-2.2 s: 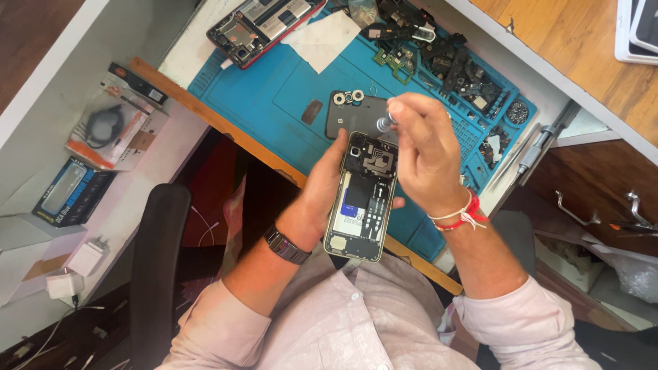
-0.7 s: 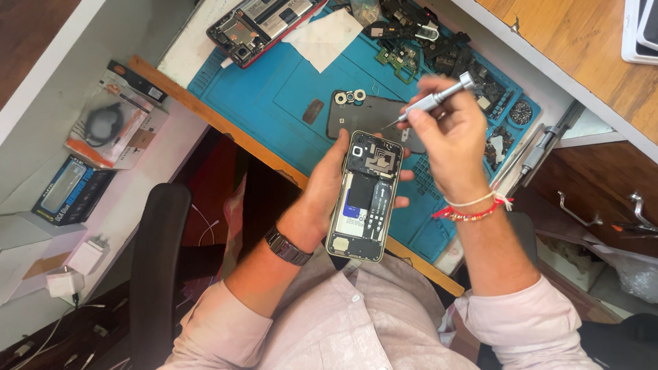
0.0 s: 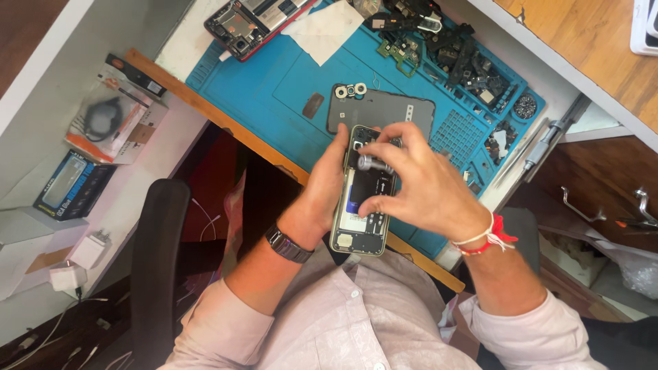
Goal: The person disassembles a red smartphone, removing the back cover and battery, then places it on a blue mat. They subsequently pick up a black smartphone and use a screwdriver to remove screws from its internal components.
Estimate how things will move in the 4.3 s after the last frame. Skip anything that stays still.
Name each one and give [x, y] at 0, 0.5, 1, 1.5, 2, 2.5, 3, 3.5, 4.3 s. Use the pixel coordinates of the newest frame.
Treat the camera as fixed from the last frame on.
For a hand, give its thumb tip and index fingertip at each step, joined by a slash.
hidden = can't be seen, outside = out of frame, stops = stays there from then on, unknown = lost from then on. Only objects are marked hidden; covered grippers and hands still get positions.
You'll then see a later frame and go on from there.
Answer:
silver precision screwdriver: [376, 164] [403, 187] [394, 167] [391, 159] [393, 166] [388, 183] [393, 174] [384, 190] [440, 98]
black motherboard cover with flap: [367, 150] [370, 158] [368, 154] [369, 151] [369, 152] [372, 155] [370, 154] [371, 155] [405, 107]
left hand: [341, 124]/[384, 133] [338, 123]/[387, 129] [337, 122]/[384, 138] [338, 124]/[384, 141] [338, 126]/[384, 141] [339, 126]/[381, 138] [339, 126]/[383, 141] [342, 129]/[390, 143] [352, 129]/[411, 139]
right hand: [362, 207]/[370, 152] [383, 203]/[384, 186] [379, 189]/[385, 157] [388, 168]/[391, 150] [387, 176]/[389, 153] [386, 184]/[398, 170] [387, 181]/[391, 168] [386, 190]/[394, 174] [418, 103]/[422, 101]

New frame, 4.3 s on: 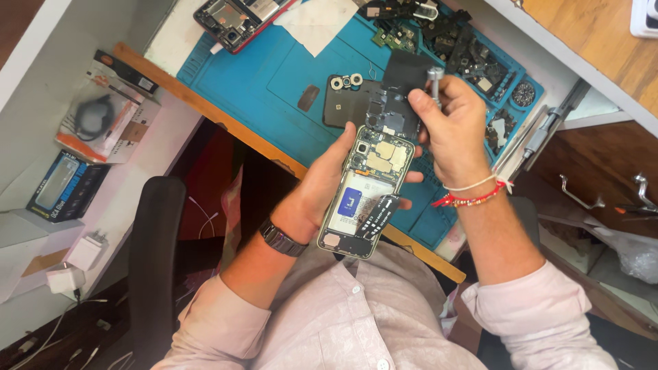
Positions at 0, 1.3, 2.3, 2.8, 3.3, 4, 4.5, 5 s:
silver precision screwdriver: [435, 88] [415, 168] [405, 214] [405, 217] [400, 209] [391, 188] [386, 187] [401, 187]
left hand: [346, 121]/[406, 131] [325, 118]/[391, 124] [323, 121]/[390, 123] [318, 120]/[386, 119] [319, 119]/[387, 119] [322, 121]/[385, 119] [323, 123]/[384, 121] [317, 124]/[383, 122]
right hand: [413, 94]/[417, 91] [395, 183]/[396, 154] [382, 199]/[392, 194] [375, 208]/[393, 204] [376, 208]/[402, 191] [377, 184]/[377, 157] [378, 189]/[374, 162] [377, 182]/[377, 159]

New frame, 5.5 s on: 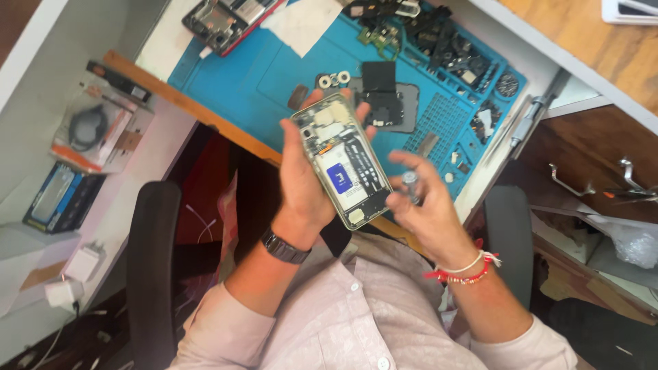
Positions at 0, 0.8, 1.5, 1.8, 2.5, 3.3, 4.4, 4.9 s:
opened smartphone with exposed battery: [342, 160] [364, 180] [369, 185] [367, 185] [367, 195] [367, 189] stops
silver precision screwdriver: [411, 187] [435, 92] [409, 82] [401, 87] [381, 112] [382, 101] [395, 81] [429, 65]
left hand: [283, 118]/[327, 91] [346, 117]/[380, 108] [351, 122]/[399, 132] [349, 124]/[397, 137] [349, 124]/[398, 138] [334, 113]/[394, 128] [330, 110]/[393, 117] [330, 113]/[391, 118]
right hand: [386, 193]/[395, 155] [423, 114]/[427, 93] [385, 98]/[444, 39] [374, 106]/[430, 57] [379, 122]/[391, 85] [387, 105]/[389, 77] [390, 102]/[424, 38] [411, 75]/[420, 59]

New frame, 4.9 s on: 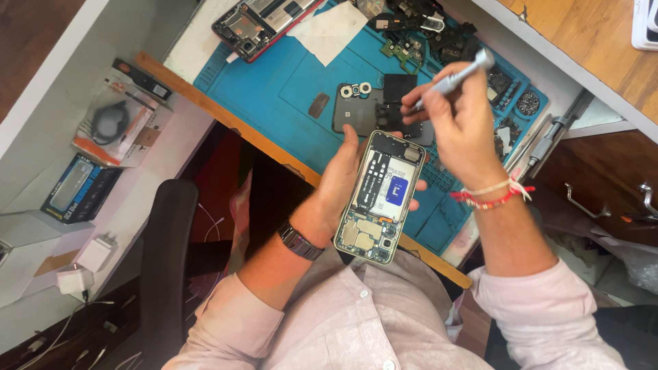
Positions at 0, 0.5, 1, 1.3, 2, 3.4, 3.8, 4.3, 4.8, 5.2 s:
silver precision screwdriver: [446, 84] [407, 113] [393, 134] [391, 132] [391, 131] [434, 101] [441, 100] [413, 116] stops
right hand: [429, 93]/[438, 78] [393, 133]/[438, 77] [390, 151]/[414, 102] [385, 145]/[393, 111] [397, 134]/[399, 107] [420, 110]/[441, 78] [424, 105]/[439, 83] [407, 133]/[440, 86] [407, 130]/[417, 94] [415, 123]/[423, 94]

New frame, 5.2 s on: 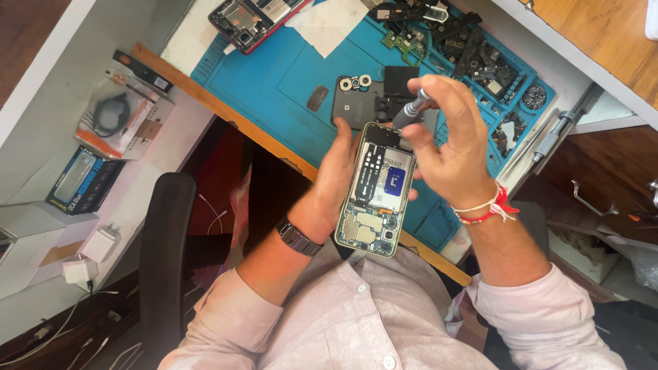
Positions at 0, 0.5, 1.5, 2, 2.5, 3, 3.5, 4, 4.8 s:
silver precision screwdriver: [412, 108] [410, 104] [437, 95] [426, 95] [410, 110] [411, 108] [411, 105] [412, 102] [440, 92]
left hand: [337, 115]/[404, 122] [338, 114]/[403, 122] [334, 117]/[394, 120] [334, 115]/[396, 121] [333, 114]/[397, 122] [329, 113]/[398, 120] [330, 116]/[392, 122] stops
right hand: [415, 113]/[422, 81] [407, 121]/[426, 72] [417, 105]/[441, 70] [410, 113]/[453, 59] [409, 120]/[420, 85] [401, 118]/[418, 85] [418, 106]/[420, 76] [413, 113]/[427, 76] [420, 102]/[432, 75]

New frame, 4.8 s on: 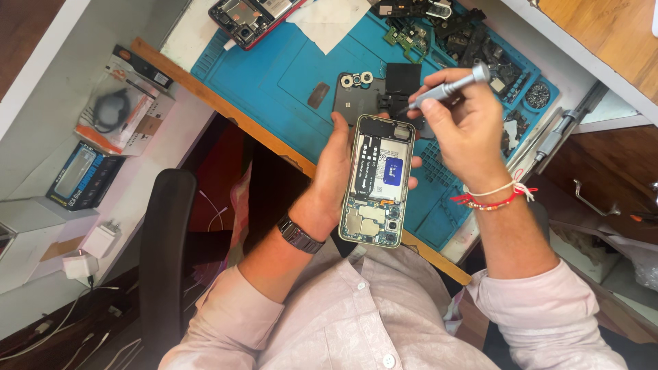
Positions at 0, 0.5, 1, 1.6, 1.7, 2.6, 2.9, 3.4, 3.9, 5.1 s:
silver precision screwdriver: [444, 90] [417, 119] [407, 125] [438, 82] [447, 84] [410, 109] [414, 107] [408, 102] [407, 107] [449, 88]
right hand: [424, 100]/[437, 73] [404, 129]/[409, 124] [406, 134]/[411, 124] [427, 100]/[434, 79] [429, 96]/[451, 70] [408, 125]/[434, 76] [398, 120]/[426, 85] [411, 110]/[420, 78] [415, 113]/[422, 81] [434, 91]/[443, 73]

